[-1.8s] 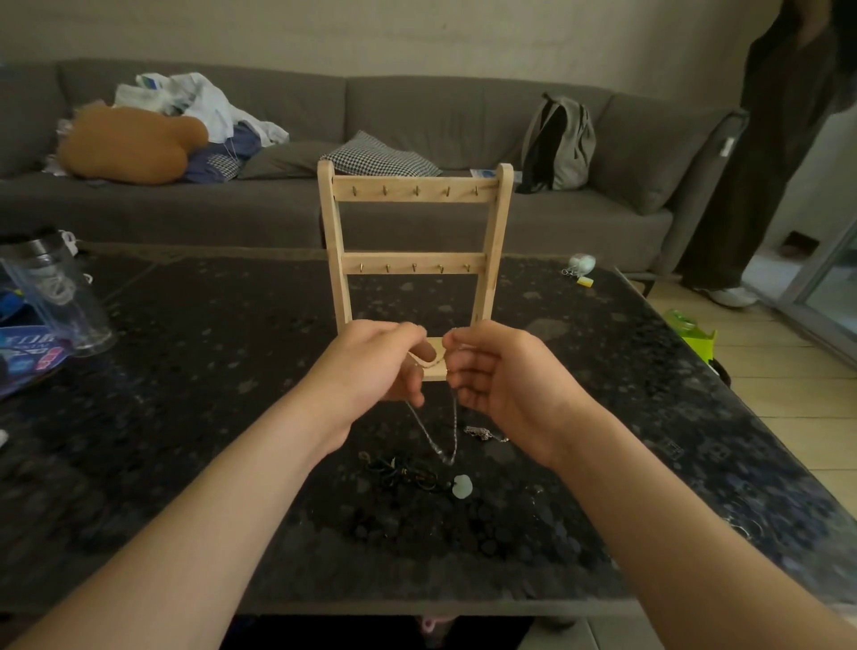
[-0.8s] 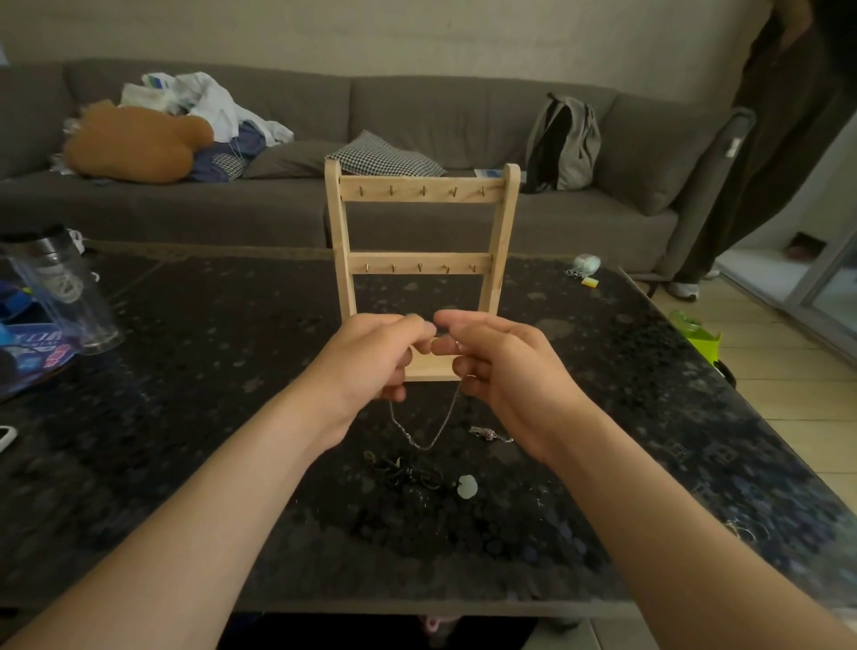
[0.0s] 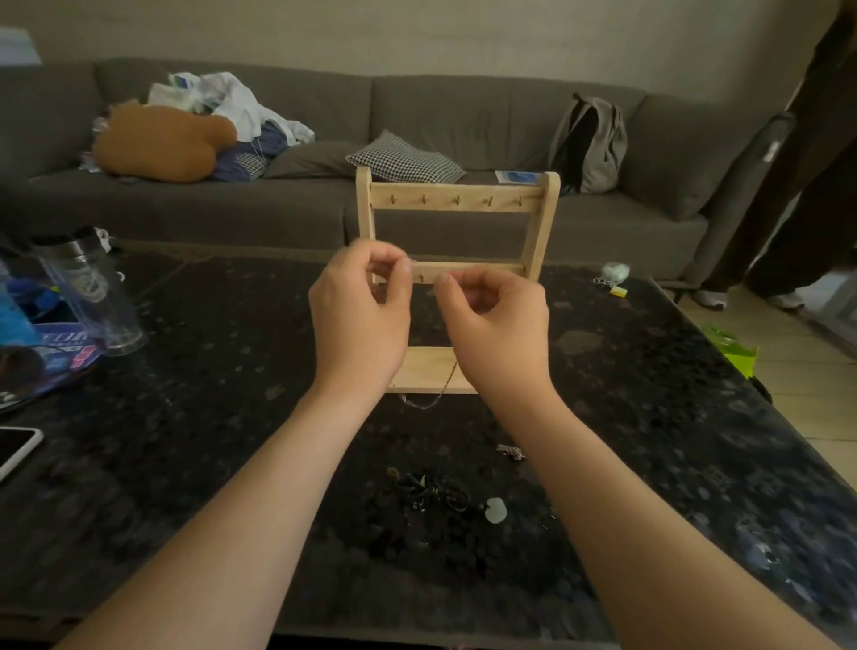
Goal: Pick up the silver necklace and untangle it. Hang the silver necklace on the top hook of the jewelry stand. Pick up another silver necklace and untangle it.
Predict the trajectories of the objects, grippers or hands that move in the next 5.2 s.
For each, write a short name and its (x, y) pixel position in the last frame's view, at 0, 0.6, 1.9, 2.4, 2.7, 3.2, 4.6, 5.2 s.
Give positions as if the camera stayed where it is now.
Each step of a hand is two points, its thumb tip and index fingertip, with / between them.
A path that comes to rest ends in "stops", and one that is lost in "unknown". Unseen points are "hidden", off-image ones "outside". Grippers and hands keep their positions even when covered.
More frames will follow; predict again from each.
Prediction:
silver chain necklace: (435, 378) (397, 284) (389, 269) (393, 277) stops
tangled silver pendant necklace: (510, 452) (510, 452) (510, 452) (510, 452) (510, 452) (508, 450) (452, 379) (453, 366)
left hand: (404, 259)/(406, 255) (351, 216)/(372, 208) (388, 274)/(380, 260) (380, 308)/(380, 298) (397, 414)/(408, 403) (448, 509)/(471, 486) (440, 368)/(450, 365) (439, 368)/(450, 365)
right hand: (448, 277)/(442, 285) (417, 202)/(424, 199) (402, 260)/(401, 255) (409, 283)/(406, 279) (436, 335)/(431, 355) (519, 443)/(510, 426) (465, 391)/(458, 390) (481, 353)/(485, 381)

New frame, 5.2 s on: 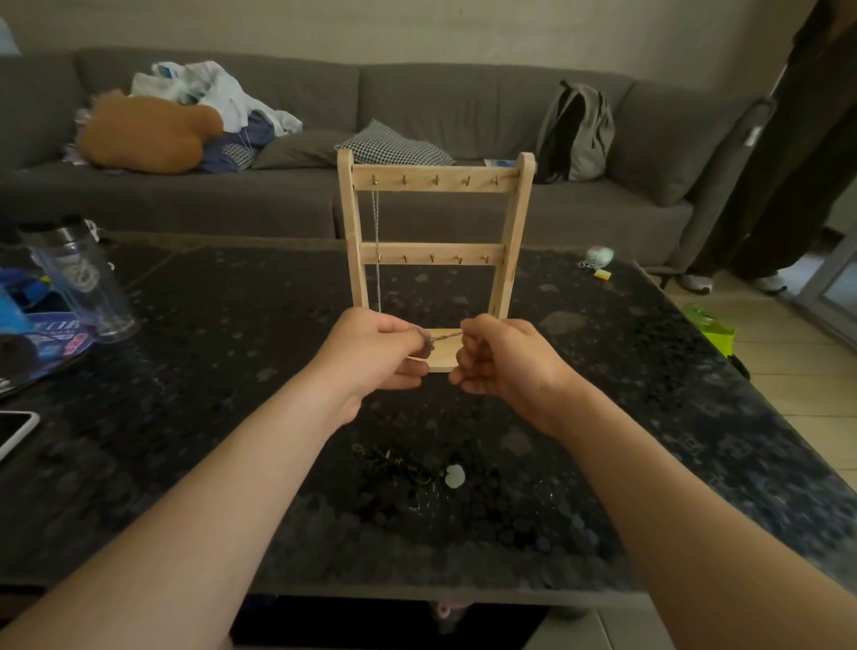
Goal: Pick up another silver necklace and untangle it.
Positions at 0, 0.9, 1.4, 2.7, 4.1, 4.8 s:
tangled silver pendant necklace: (437, 340) (440, 369) (442, 356) (425, 355) (417, 333) (428, 359)
left hand: (424, 343)/(434, 340) (437, 351)/(438, 351) (435, 352)/(446, 350) (408, 361)/(425, 360) (392, 348)/(412, 343) (414, 337)/(430, 347)
right hand: (463, 328)/(467, 354) (446, 354)/(444, 365) (452, 337)/(432, 361) (444, 330)/(438, 346) (469, 290)/(467, 296) (450, 377)/(435, 359)

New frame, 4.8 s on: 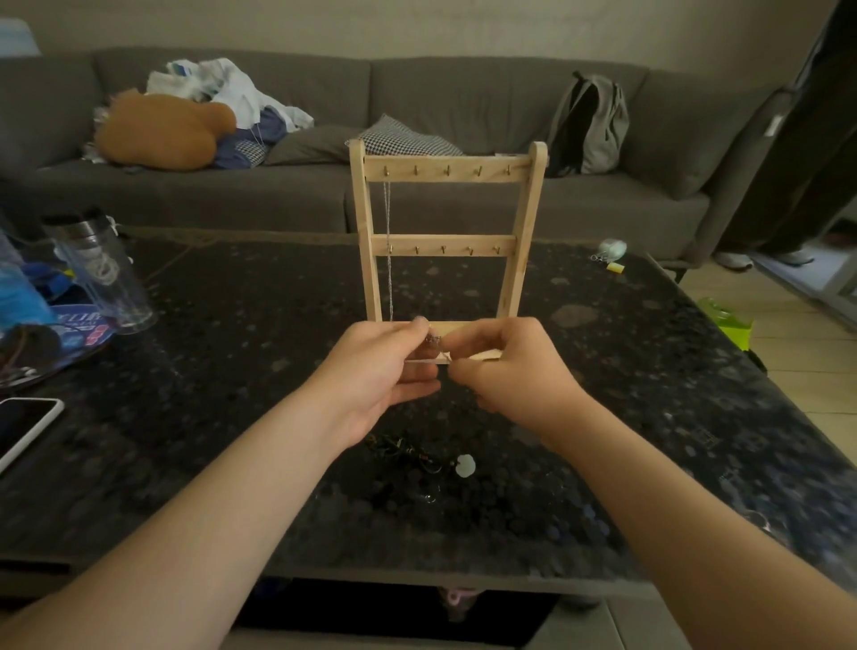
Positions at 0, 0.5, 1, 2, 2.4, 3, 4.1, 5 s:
tangled silver pendant necklace: (439, 348) (421, 390) (425, 395) (437, 389) (432, 387) (437, 404) (447, 392) (433, 398)
left hand: (425, 328)/(441, 337) (410, 366)/(426, 384) (413, 378)/(434, 386) (428, 385)/(439, 387) (421, 382)/(431, 393) (431, 394)/(434, 404) (446, 411)/(450, 389) (426, 387)/(436, 399)
right hand: (460, 367)/(446, 349) (442, 401)/(426, 412) (430, 404)/(428, 407) (441, 400)/(449, 407) (443, 398)/(442, 384) (444, 404)/(446, 413) (455, 392)/(449, 405) (443, 392)/(432, 406)

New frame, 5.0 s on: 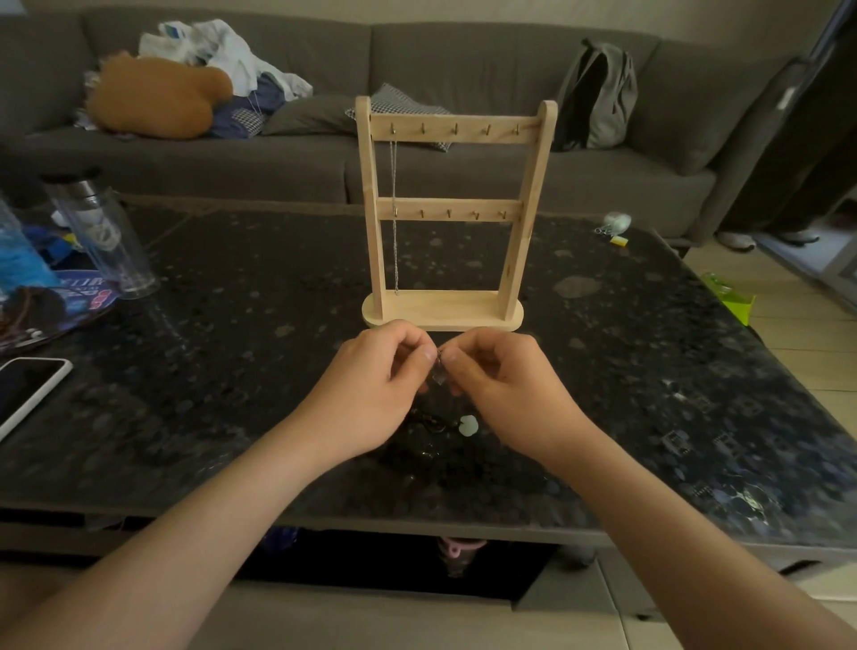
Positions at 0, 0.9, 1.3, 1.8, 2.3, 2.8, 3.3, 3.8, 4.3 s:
tangled silver pendant necklace: (439, 357) (440, 359) (449, 378) (432, 357) (445, 381) (443, 365) (448, 365) (436, 357) (438, 376)
left hand: (432, 346)/(441, 357) (418, 329)/(436, 343) (438, 363)/(450, 364) (422, 338)/(438, 367) (443, 365)/(453, 362) (428, 343)/(451, 366) (435, 354)/(456, 375) (424, 341)/(444, 369) (430, 356)/(449, 385)
right hand: (449, 350)/(438, 364) (450, 349)/(444, 378) (456, 343)/(450, 376) (448, 350)/(437, 364) (454, 361)/(453, 375) (459, 353)/(450, 369) (463, 357)/(452, 371) (443, 354)/(437, 358) (449, 361)/(451, 379)

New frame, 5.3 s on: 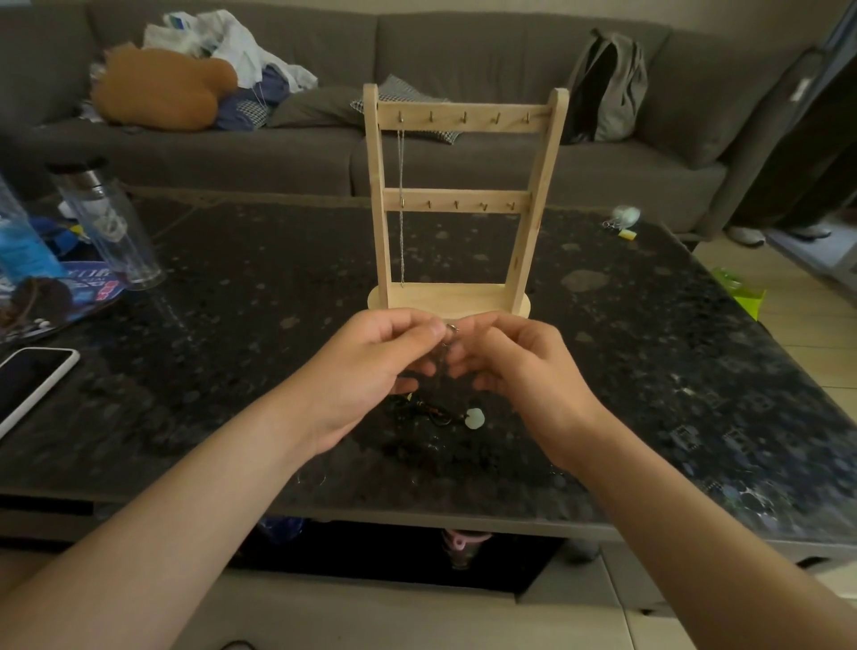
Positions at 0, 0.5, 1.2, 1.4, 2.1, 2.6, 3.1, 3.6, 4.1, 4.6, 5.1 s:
tangled silver pendant necklace: (450, 331) (445, 349) (454, 341) (458, 338) (455, 340) (412, 359) (445, 349) (451, 348) (437, 352) (436, 340) (424, 345)
left hand: (435, 329)/(457, 343) (441, 325)/(461, 354) (453, 337)/(460, 348) (449, 345)/(463, 342) (457, 352)/(464, 354) (425, 330)/(431, 347) (423, 348)/(459, 338) (445, 353)/(459, 340) (417, 334)/(430, 329) (428, 329)/(445, 317) (419, 311)/(437, 306)
right hand: (465, 340)/(451, 343) (449, 336)/(443, 351) (461, 341)/(454, 355) (458, 345)/(460, 358) (461, 351)/(452, 365) (468, 358)/(468, 385) (457, 360)/(456, 356) (463, 349)/(458, 363) (457, 350)/(446, 371) (457, 339)/(449, 374) (444, 361)/(447, 363)

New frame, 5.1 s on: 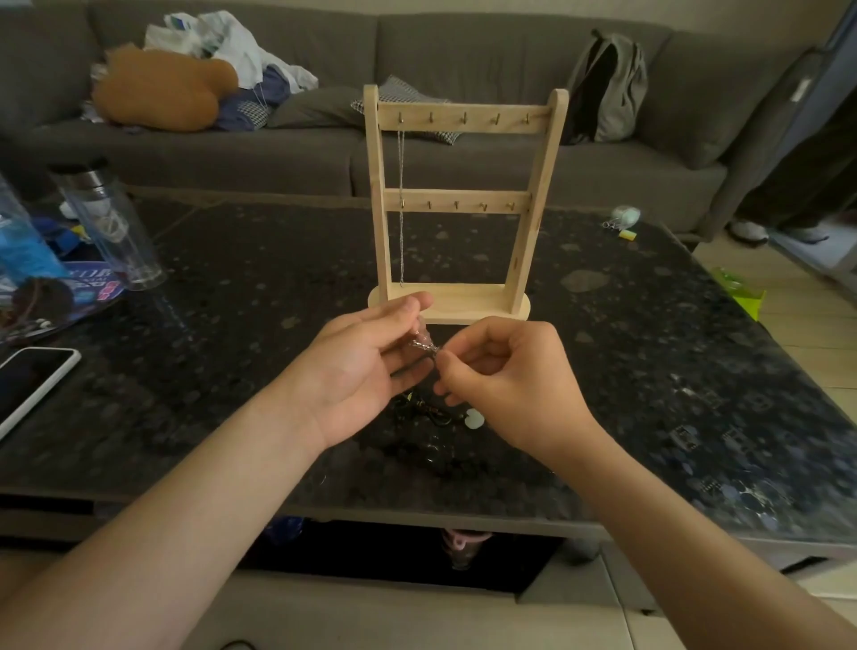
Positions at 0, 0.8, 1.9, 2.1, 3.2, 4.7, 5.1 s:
tangled silver pendant necklace: (424, 344) (442, 347) (426, 340) (436, 346) (430, 355) (449, 364) (453, 364)
left hand: (419, 312)/(437, 306) (434, 347)/(452, 318) (411, 321)/(382, 339) (425, 349)/(416, 335) (424, 331)/(431, 330) (438, 351)/(453, 350) (446, 356)/(453, 354)
right hand: (444, 361)/(447, 363) (455, 343)/(446, 364) (446, 346)/(440, 365) (448, 355)/(446, 363) (447, 358)/(450, 349) (463, 345)/(446, 367) (461, 349)/(437, 368)

